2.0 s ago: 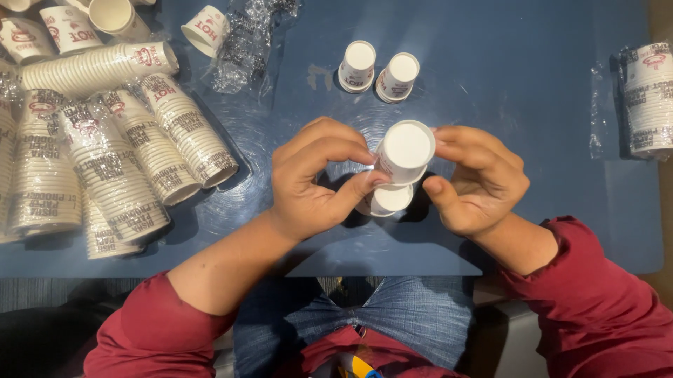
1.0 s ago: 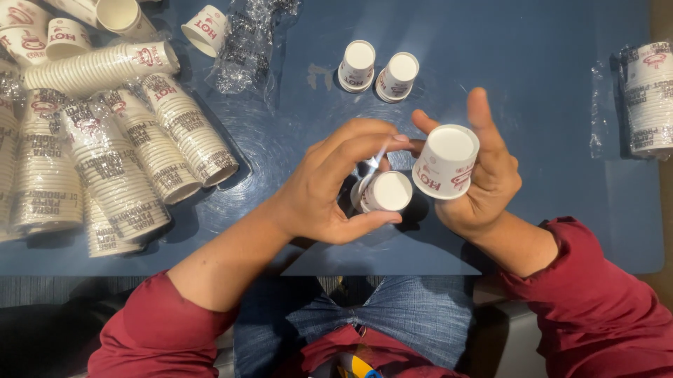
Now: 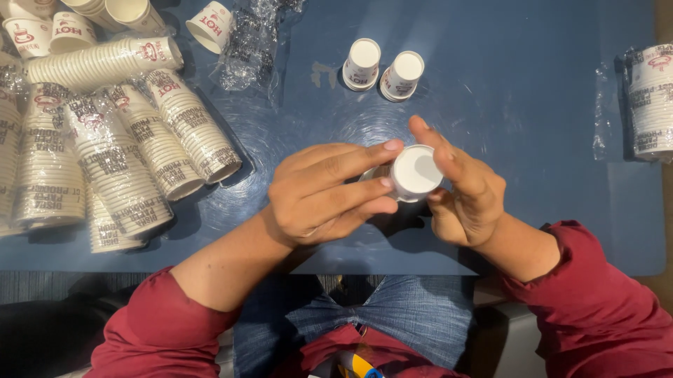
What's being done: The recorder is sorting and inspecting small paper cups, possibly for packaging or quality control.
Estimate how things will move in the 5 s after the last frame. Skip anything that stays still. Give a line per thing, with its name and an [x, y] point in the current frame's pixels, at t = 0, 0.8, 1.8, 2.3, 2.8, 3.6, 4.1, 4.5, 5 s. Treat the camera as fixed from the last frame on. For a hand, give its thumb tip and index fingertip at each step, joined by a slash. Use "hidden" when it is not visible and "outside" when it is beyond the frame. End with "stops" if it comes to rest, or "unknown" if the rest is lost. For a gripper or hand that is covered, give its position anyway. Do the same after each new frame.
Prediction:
white paper cup with red print: [415, 173] [401, 182] [391, 184] stops
white paper cup with red print: [404, 73] [404, 73] [404, 73] [407, 71] [380, 96] [432, 70] [450, 116] [449, 136] [453, 118]
white paper cup with red print: hidden hidden hidden hidden [366, 112] [341, 103] [331, 87] stops
left hand: [398, 209]/[394, 176] [395, 197]/[390, 174] [372, 186]/[369, 165] [321, 121]/[330, 94] [386, 129]/[362, 83] [346, 127]/[336, 81] [336, 102]/[308, 43] [374, 151]/[362, 110] [391, 240]/[414, 146]
right hand: [429, 198]/[445, 152] [411, 191]/[415, 164] [437, 173]/[428, 133] [391, 135]/[387, 83] [395, 150]/[376, 106] [424, 126]/[434, 92] [449, 154]/[472, 123] [442, 175]/[480, 131] [443, 159]/[481, 113]

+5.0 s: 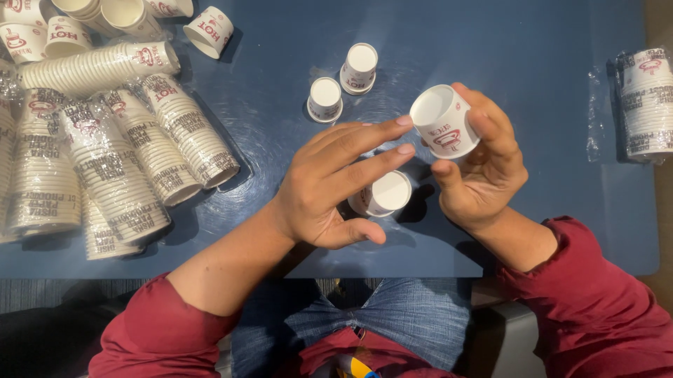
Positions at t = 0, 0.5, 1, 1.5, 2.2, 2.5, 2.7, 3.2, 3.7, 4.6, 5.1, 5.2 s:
white paper cup with red print: [445, 122] [430, 168] [408, 185] [395, 191] [387, 186] [389, 178] stops
white paper cup with red print: [325, 98] [325, 98] [325, 98] [325, 98] [325, 98] [325, 98] [325, 98] [362, 95] [371, 95] [440, 104] [423, 85] [414, 91]
left hand: [386, 244]/[408, 150] [368, 286]/[402, 184] [388, 204]/[394, 182] [382, 210]/[389, 183] [375, 211]/[380, 179] [333, 117]/[312, 72] [336, 112]/[308, 50] [356, 114]/[340, 41] [360, 126]/[351, 49] [357, 104]/[356, 83] [349, 128]/[387, 91] [342, 127]/[382, 87]
right hand: [436, 162]/[473, 117] [447, 194]/[462, 165] [419, 198]/[446, 173] [408, 192]/[423, 179] [413, 195]/[414, 178] [429, 120]/[424, 96] [416, 114]/[405, 87] [398, 131]/[361, 119] [385, 147]/[357, 117] [441, 126]/[464, 103] [444, 108]/[441, 83] [438, 113]/[437, 86]

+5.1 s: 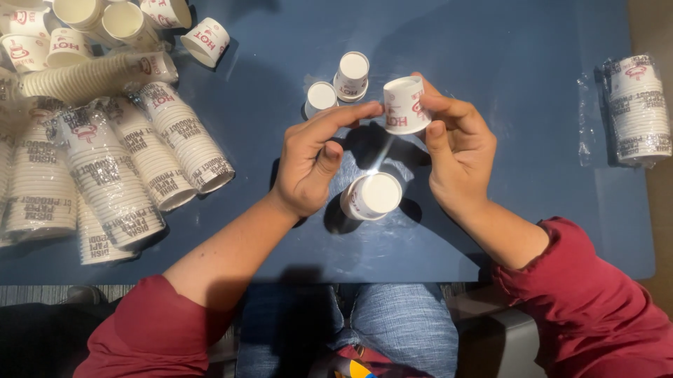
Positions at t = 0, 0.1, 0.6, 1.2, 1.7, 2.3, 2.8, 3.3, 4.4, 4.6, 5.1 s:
white paper cup with red print: [406, 105] [395, 113] [405, 130] [399, 179] [381, 188] [375, 194] stops
white paper cup with red print: [321, 101] [321, 101] [321, 101] [321, 101] [321, 101] [321, 101] [321, 101] [331, 106] [400, 141] [402, 138] [396, 128]
left hand: [337, 147]/[375, 110] [330, 146]/[370, 106] [331, 202]/[383, 129] [375, 206]/[374, 175] [367, 204]/[376, 174] [361, 207]/[369, 186] [324, 138]/[315, 95] [335, 128]/[318, 72] [367, 154]/[381, 127] [378, 146]/[387, 119] [367, 134]/[370, 112]
right hand: [431, 124]/[427, 101] [426, 129]/[424, 103] [423, 147]/[435, 110] [419, 201]/[442, 158] [403, 198]/[411, 174] [398, 200]/[403, 184] [441, 149]/[413, 102] [402, 142]/[360, 111] [422, 137]/[439, 95] [419, 123]/[428, 107] [390, 152]/[398, 98]

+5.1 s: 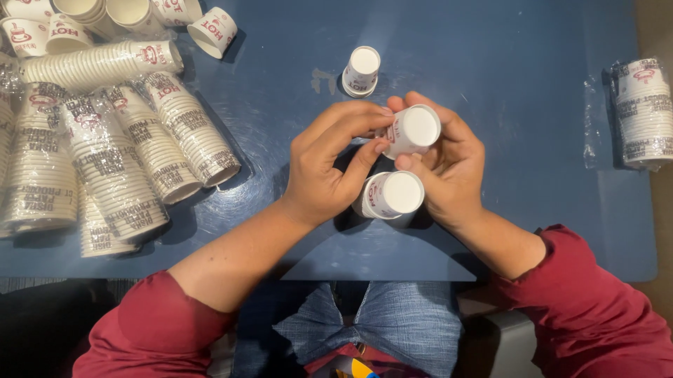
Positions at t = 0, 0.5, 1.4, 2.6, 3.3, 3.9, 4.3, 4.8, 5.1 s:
white paper cup with red print: [411, 131] [459, 155] [442, 179] [414, 197] [397, 185] stops
white paper cup with red print: [362, 69] [362, 69] [362, 69] [362, 69] [362, 69] [372, 68] [368, 100] [385, 82] [451, 91]
white paper cup with red print: hidden hidden hidden hidden hidden hidden [356, 114] [356, 100] [353, 95]
left hand: [382, 136]/[387, 114] [378, 264]/[414, 159] [380, 281]/[413, 197] [391, 210]/[397, 185] [369, 191]/[377, 166] [366, 116]/[355, 58] [370, 126]/[365, 77] [362, 124]/[355, 78] [363, 101]/[348, 59]
right hand: [402, 155]/[412, 101] [468, 180]/[484, 115] [458, 203]/[472, 138] [427, 211]/[438, 183] [414, 213]/[429, 150] [370, 132]/[358, 85] [366, 148]/[350, 100] [378, 138]/[375, 78] [453, 124]/[451, 99]

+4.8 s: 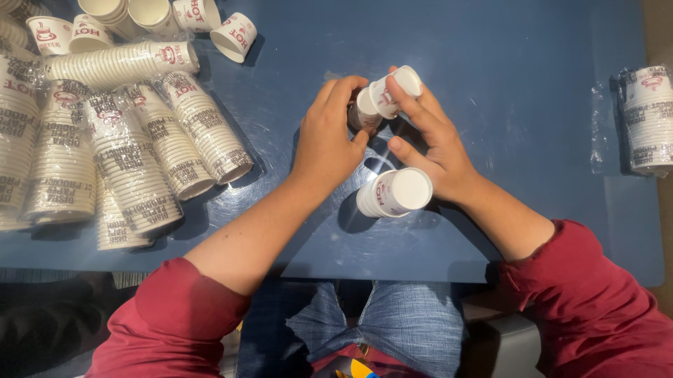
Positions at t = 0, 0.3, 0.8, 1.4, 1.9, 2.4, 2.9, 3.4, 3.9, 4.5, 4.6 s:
white paper cup with red print: [395, 91] [461, 102] [453, 126] [452, 159] [440, 178] [467, 174] [449, 166] [430, 191] [417, 195] [400, 191] [402, 191]
left hand: [370, 131]/[365, 86] [372, 108]/[359, 68] [379, 219]/[419, 131] [361, 289]/[418, 165] [369, 280]/[411, 191] [404, 318]/[441, 227] [389, 267]/[415, 174] [398, 213]/[405, 188] [396, 203]/[411, 180] [386, 196]/[392, 181] [386, 195]/[392, 182]
right hand: [386, 146]/[385, 86] [461, 133]/[460, 109] [449, 157]/[484, 92] [461, 195]/[498, 120] [450, 204]/[484, 155] [451, 224]/[489, 161] [461, 188]/[475, 130] [445, 207]/[467, 159] [429, 204]/[439, 177] [403, 205]/[415, 174] [398, 210]/[412, 172]

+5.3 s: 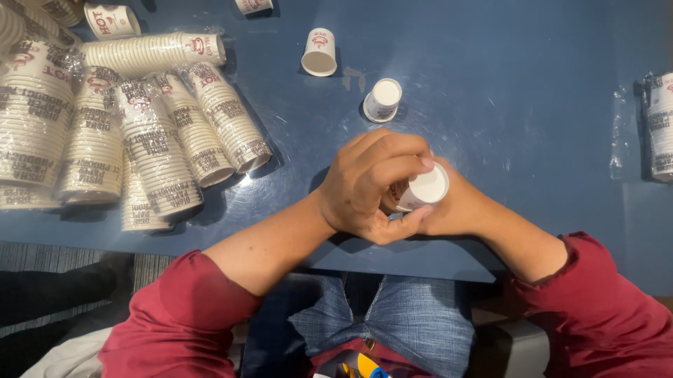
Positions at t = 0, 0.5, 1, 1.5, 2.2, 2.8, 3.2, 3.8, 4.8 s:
white paper cup with red print: [423, 186] [472, 231] stops
white woven sack: [68, 357] [68, 357] outside outside outside outside stops
clear printed plastic sleeve: hidden hidden hidden outside outside [215, 362] [317, 213] [408, 145] [428, 159]
left hand: [434, 209]/[420, 164] outside/[390, 324] outside outside outside outside/[173, 375] [285, 251]/[257, 208] [357, 133]/[334, 114] [355, 161]/[351, 138]
right hand: [397, 218]/[390, 181] [592, 162]/[507, 94] [556, 275]/[540, 238] outside outside [245, 346]/[237, 330] [323, 254]/[311, 200] [443, 165]/[452, 126] [497, 163]/[490, 142]

